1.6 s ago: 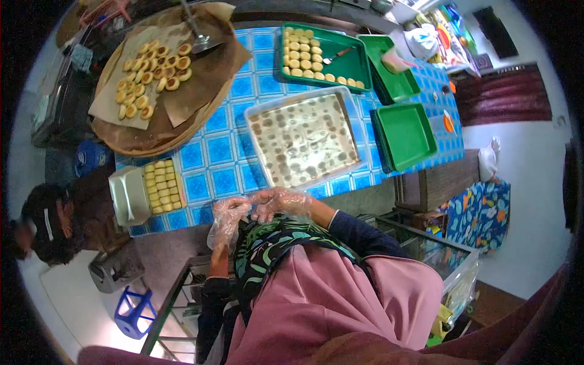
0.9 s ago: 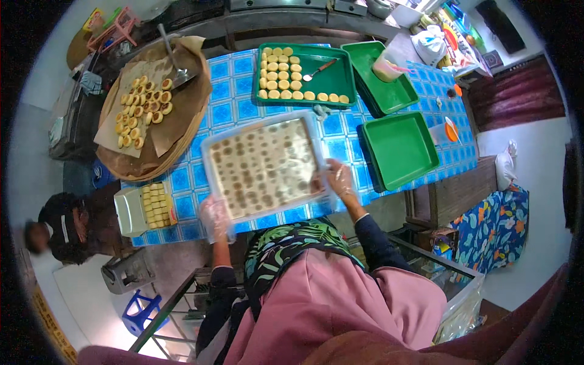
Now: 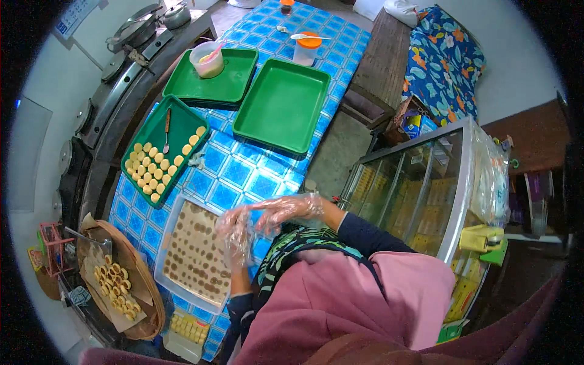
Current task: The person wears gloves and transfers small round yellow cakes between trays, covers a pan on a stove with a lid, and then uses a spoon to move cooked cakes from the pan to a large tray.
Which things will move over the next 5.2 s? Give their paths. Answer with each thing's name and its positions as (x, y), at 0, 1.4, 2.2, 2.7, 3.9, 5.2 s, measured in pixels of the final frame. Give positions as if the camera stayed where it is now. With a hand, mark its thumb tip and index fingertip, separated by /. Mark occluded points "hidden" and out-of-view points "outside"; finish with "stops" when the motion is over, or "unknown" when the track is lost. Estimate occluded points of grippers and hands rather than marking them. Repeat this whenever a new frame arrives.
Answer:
clear plastic glove: (287, 210) (398, 61) (367, 34) (358, 45) (351, 32) (355, 34)
left hand: (249, 221)/(248, 208) (378, 66)/(366, 58) (342, 27)/(343, 31) (338, 42)/(341, 46) stops
right hand: (276, 220)/(252, 208) (389, 65)/(378, 60) (397, 42)/(384, 40) (380, 22)/(375, 22) (334, 19)/(335, 21) (352, 34)/(351, 36)

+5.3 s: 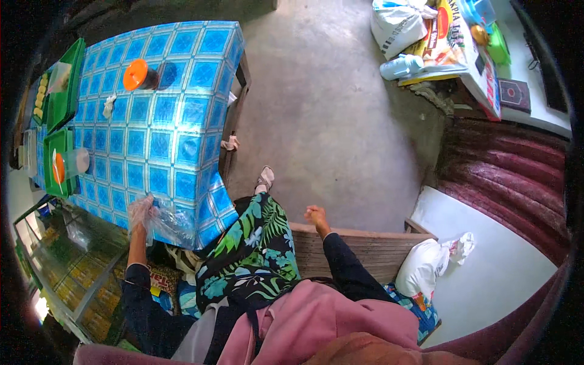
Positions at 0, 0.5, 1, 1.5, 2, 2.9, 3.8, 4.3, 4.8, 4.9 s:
clear plastic glove: (172, 224) (180, 217) (202, 117) outside outside (67, 32) (32, 103) stops
left hand: (152, 193)/(153, 200) (160, 189)/(161, 195) (221, 104)/(224, 104) outside outside (76, 23)/(78, 27) unknown
right hand: (309, 208)/(307, 207) (335, 202)/(334, 199) (321, 62)/(313, 51) outside outside (73, 25)/(73, 27) unknown

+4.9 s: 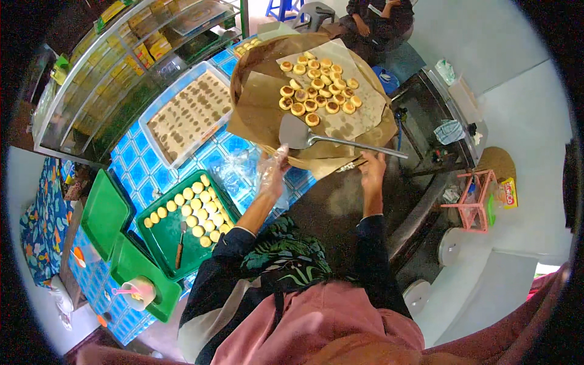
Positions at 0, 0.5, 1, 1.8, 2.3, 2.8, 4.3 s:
clear plastic tray lined with stained paper: (189, 114) (189, 114) (189, 114) (189, 115) (179, 125) stops
round bamboo tray of baked cakes: (312, 102) (316, 98) (330, 91) (316, 100) (323, 104) (312, 106) (321, 107)
small open box of yellow cakes: (254, 43) (254, 43) (254, 43) (254, 43) (254, 43) (256, 43) (228, 59)
left hand: (284, 149)/(280, 145) (241, 143)/(254, 139) (265, 116)/(269, 114) (192, 136)/(202, 134) (207, 131)/(214, 138) (250, 73)/(248, 73) (235, 82)/(243, 84)
right hand: (363, 153)/(372, 146) (381, 137)/(381, 127) (390, 125)/(388, 118) (386, 117)/(369, 118) (396, 127)/(388, 125) (388, 134)/(382, 131) (389, 134)/(386, 128)

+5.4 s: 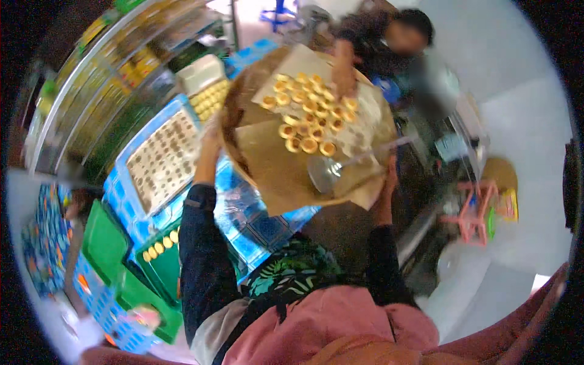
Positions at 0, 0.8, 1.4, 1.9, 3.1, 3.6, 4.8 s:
round bamboo tray of baked cakes: (308, 126) (318, 115) stops
round metal pan lid: hidden (407, 348) (378, 349) (371, 364) (375, 349) (372, 355) (372, 355)
left hand: (207, 146)/(217, 144) (317, 260)/(319, 257) (355, 286)/(353, 283) (375, 315)/(370, 314) (374, 302)/(370, 304) (406, 275)/(402, 276) (413, 258)/(410, 260)
right hand: (390, 159)/(378, 151) (327, 268)/(327, 266) (369, 349)/(366, 350) (358, 359)/(355, 360) (367, 347)/(365, 350) (403, 320)/(403, 323) (406, 313)/(404, 317)

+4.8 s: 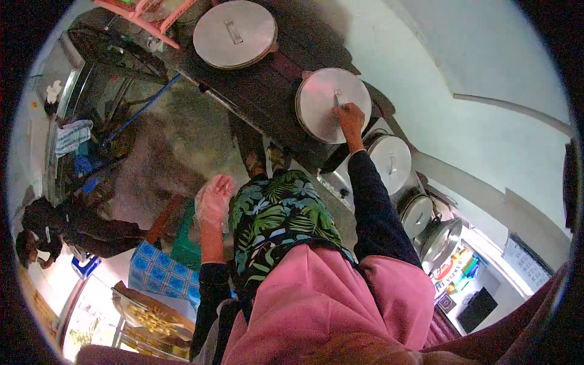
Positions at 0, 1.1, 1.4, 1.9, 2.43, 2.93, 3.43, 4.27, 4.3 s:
round metal pan lid: (235, 34) (313, 36) (340, 51) (379, 135) (376, 150) stops
left hand: (212, 181)/(220, 177) (157, 138)/(163, 136) (163, 130)/(171, 128) (164, 134)/(168, 131) (259, 140)/(260, 139) (316, 139)/(339, 154) (271, 180)/(294, 168) (143, 226)/(158, 193) (142, 226)/(156, 195)
right hand: (337, 110)/(346, 109) (322, 39)/(330, 40) (349, 56)/(357, 56) (386, 141)/(388, 147) (378, 154)/(382, 159) (337, 149)/(333, 143) (290, 154)/(290, 158) (175, 179)/(176, 179) (171, 183)/(173, 183)

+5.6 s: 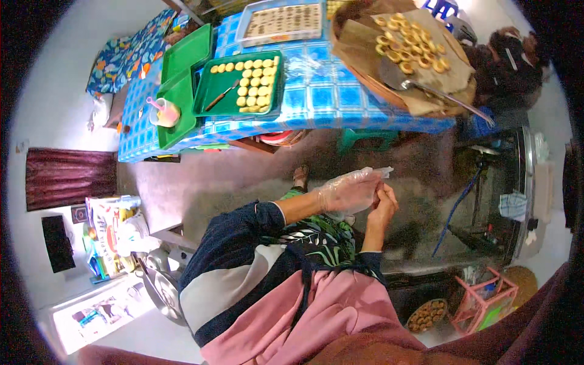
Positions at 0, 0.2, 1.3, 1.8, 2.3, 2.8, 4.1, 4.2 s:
small fork with wooden handle: (222, 96) (222, 96) (222, 96) (222, 96) (222, 96) (222, 96) (382, 201) (396, 235)
left hand: (371, 171)/(392, 178) (320, 141)/(345, 144) (243, 94)/(270, 96) (243, 102)/(270, 113) (257, 128)/(276, 134) (241, 129)/(257, 130) (375, 211)/(375, 211) (390, 236)/(388, 236)
right hand: (381, 184)/(381, 183) (350, 156)/(349, 154) (286, 110)/(286, 110) (286, 106)/(284, 109) (308, 115)/(307, 117) (348, 91)/(348, 92) (364, 214)/(375, 209) (380, 245)/(385, 240)

